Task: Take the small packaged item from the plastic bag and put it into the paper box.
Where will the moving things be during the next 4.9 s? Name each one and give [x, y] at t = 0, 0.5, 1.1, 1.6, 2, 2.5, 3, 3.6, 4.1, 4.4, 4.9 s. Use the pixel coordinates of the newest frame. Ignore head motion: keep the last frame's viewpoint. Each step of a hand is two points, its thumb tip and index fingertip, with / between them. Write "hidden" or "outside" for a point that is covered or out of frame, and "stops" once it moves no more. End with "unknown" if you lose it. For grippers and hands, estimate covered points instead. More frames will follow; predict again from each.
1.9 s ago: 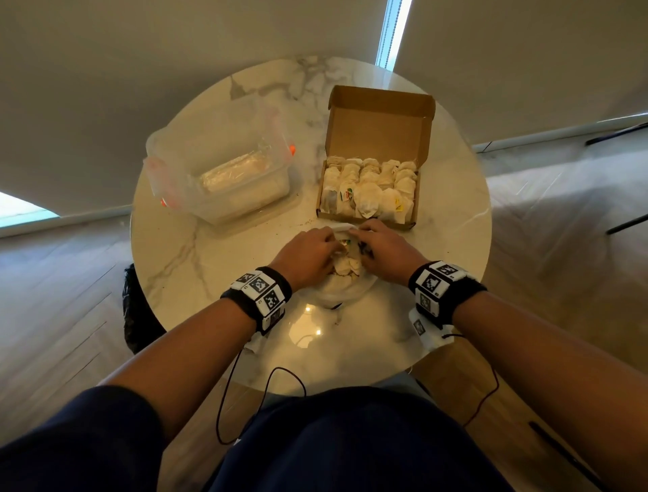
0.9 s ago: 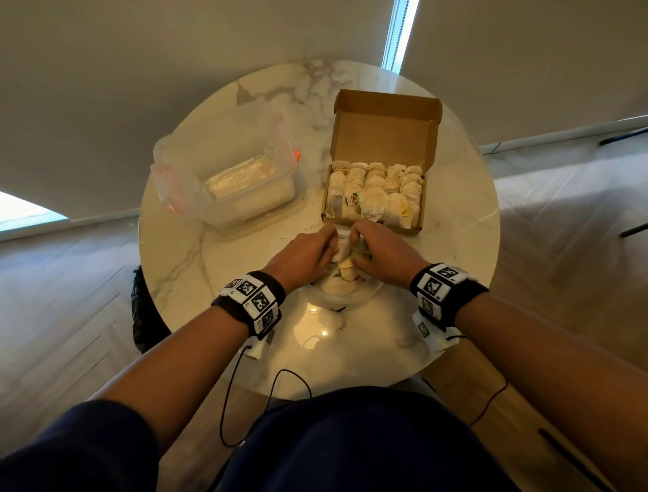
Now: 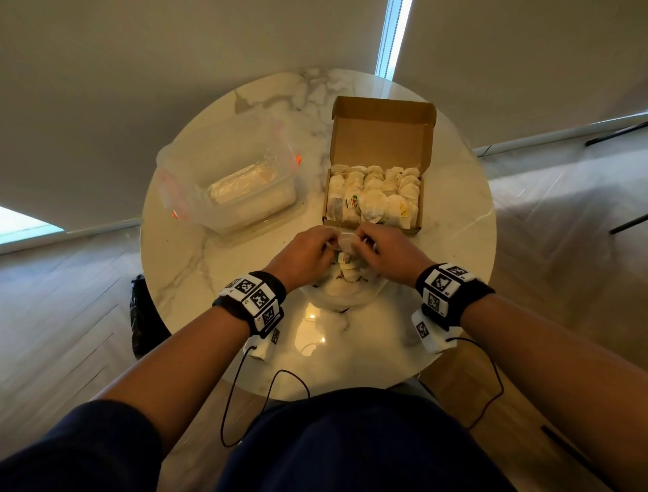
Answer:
tea bag bunch with yellow tag: [346, 242] [362, 240] [367, 241] [355, 244] [369, 250] [371, 249] [369, 243] [353, 249] [361, 210] [356, 204] [352, 209]
left hand: [333, 246]/[341, 238] [348, 266]/[351, 253] [347, 256]/[347, 257] [348, 251]/[347, 244] [346, 267]/[352, 255] [349, 274]/[352, 254] [353, 265]/[356, 258] [349, 248]/[348, 244] [353, 209]/[352, 206] [339, 218]/[338, 215] [340, 221]/[341, 220]
right hand: [354, 242]/[357, 246] [368, 235]/[370, 237] [374, 235]/[374, 235] [359, 246]/[358, 244] [370, 248]/[373, 248] [372, 250]/[373, 248] [372, 239]/[373, 240] [363, 248]/[355, 244] [364, 217]/[371, 222] [358, 209]/[366, 207] [353, 211]/[358, 205]

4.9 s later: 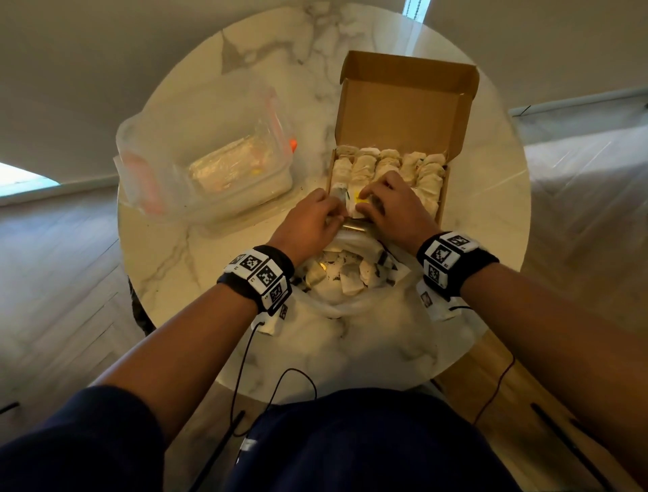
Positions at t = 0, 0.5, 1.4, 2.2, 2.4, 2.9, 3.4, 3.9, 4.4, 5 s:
white tea bag bunch: hidden hidden [369, 257] [378, 253] [379, 257] [378, 264] [375, 266] [373, 269] [357, 252] [350, 224]
left hand: [342, 219]/[344, 216] [340, 266]/[352, 261] [350, 267]/[354, 268] [346, 261]/[343, 267] [357, 269]/[357, 268] [334, 273]/[343, 268] [332, 283]/[338, 279] [332, 282]/[338, 283] [345, 261]/[349, 252] [340, 223]/[344, 218]
right hand: [359, 206]/[365, 197] [366, 223]/[365, 221] [376, 260]/[376, 262] [381, 254]/[383, 255] [382, 257]/[384, 260] [383, 264]/[387, 269] [380, 266]/[384, 270] [378, 270]/[382, 274] [362, 258]/[366, 260] [354, 232]/[356, 232]

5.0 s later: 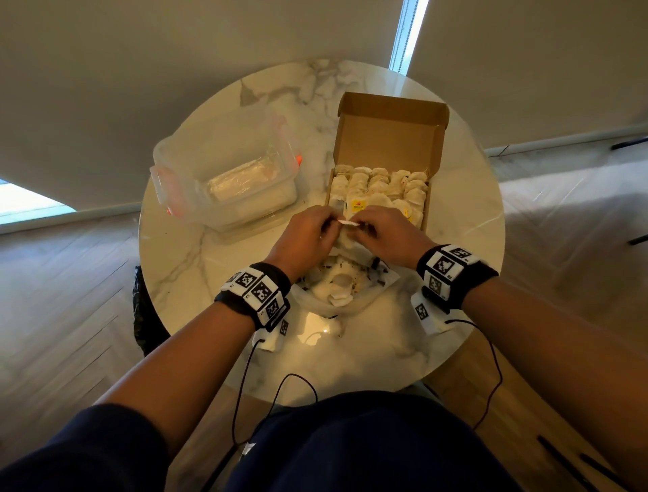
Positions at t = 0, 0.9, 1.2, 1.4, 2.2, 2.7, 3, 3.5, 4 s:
white tea bag bunch: [347, 224] [340, 211] stops
white tea bag bunch: hidden hidden hidden hidden [347, 272] [350, 264] [341, 257] [350, 249] [405, 214]
left hand: [338, 223]/[342, 220] [331, 218]/[335, 210] [331, 230]/[335, 227] [332, 278]/[341, 270] [341, 276]/[342, 273] [341, 290]/[341, 289] [337, 263]/[338, 248] [347, 249]/[346, 243] [376, 222]/[375, 219]
right hand: [350, 232]/[352, 233] [343, 203]/[346, 200] [349, 206]/[346, 204] [352, 225]/[347, 226] [348, 282]/[350, 276] [353, 264]/[363, 273] [350, 263]/[358, 271] [346, 261]/[352, 263] [406, 220]/[414, 233]

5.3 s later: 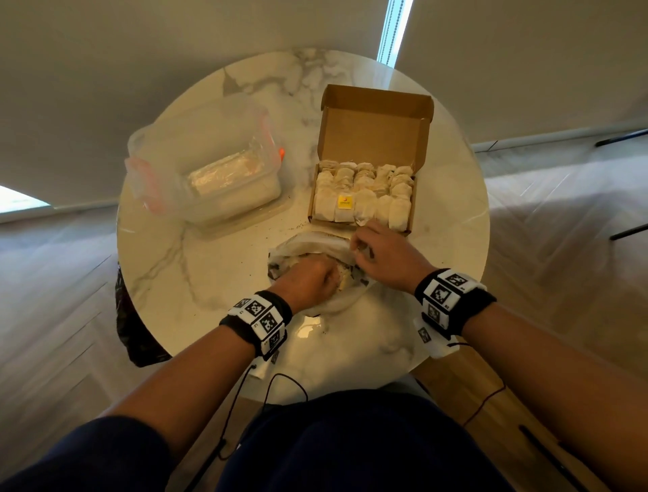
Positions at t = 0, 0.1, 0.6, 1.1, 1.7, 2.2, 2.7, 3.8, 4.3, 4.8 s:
clear plastic bag: [324, 271] [324, 271] [326, 272] [331, 279] stops
white tea bag bunch: hidden hidden hidden [333, 280] [334, 273] [347, 256] [347, 259] [348, 255] [362, 261] [361, 264]
left hand: [334, 278]/[328, 288] [333, 285]/[324, 294] [349, 288]/[344, 286] [326, 274]/[325, 271] [327, 274]/[327, 269] [321, 286]/[326, 286] [318, 284]/[325, 284] [336, 259]/[337, 255] [347, 290]/[346, 285] [351, 294]/[349, 288]
right hand: [357, 253]/[355, 251] [353, 268]/[355, 261] [368, 276]/[365, 268] [360, 285]/[356, 265] [343, 270]/[346, 270] [357, 249]/[358, 248] [353, 252]/[353, 252] [360, 255]/[361, 260] [369, 260]/[367, 260] [367, 264]/[366, 263]

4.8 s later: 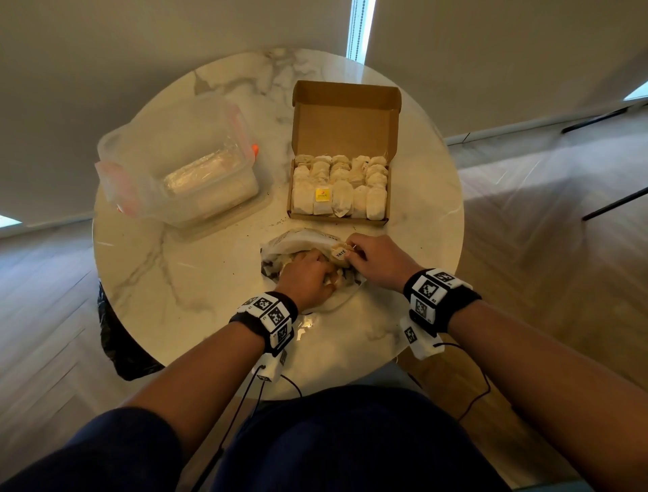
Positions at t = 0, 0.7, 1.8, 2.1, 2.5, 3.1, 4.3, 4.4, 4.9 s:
white tea bag bunch: [341, 253] [321, 252] [368, 178] [362, 174] stops
left hand: [335, 285]/[333, 279] [315, 254]/[316, 251] [341, 203]/[342, 198] [341, 210]/[342, 206] [342, 211]/[343, 206] [325, 251]/[330, 244] [319, 259]/[316, 251] [311, 255]/[304, 250] [285, 284]/[283, 260]
right hand: [348, 253]/[347, 252] [326, 249]/[331, 254] [367, 182]/[379, 192] [365, 174]/[374, 163] [359, 183]/[363, 169] [346, 235]/[356, 233] [322, 270]/[325, 261] [323, 266]/[327, 264] [329, 264]/[332, 267]

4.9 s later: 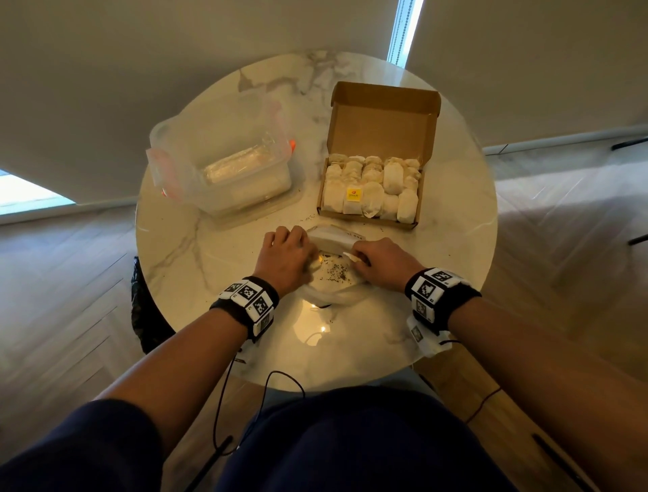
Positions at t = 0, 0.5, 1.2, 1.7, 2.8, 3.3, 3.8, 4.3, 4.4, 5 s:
clear plastic bag: [333, 268] [335, 265] [347, 266] stops
white tea bag bunch: [352, 258] [354, 256] [362, 256] [354, 253] [381, 181] [373, 176] stops
left hand: [309, 279]/[309, 255] [323, 257]/[318, 251] [342, 269]/[341, 269] [344, 262]/[344, 260] [353, 212]/[353, 208] [347, 217]/[350, 214] [341, 229]/[344, 220] [313, 244]/[309, 240] [312, 246]/[310, 241] [310, 252]/[331, 232]
right hand: [354, 262]/[357, 265] [354, 259]/[361, 263] [366, 258]/[369, 267] [360, 254]/[358, 256] [388, 177]/[389, 180] [375, 187]/[376, 174] [373, 192]/[371, 187] [368, 264]/[356, 250] [374, 265]/[359, 242] [372, 268]/[356, 239]

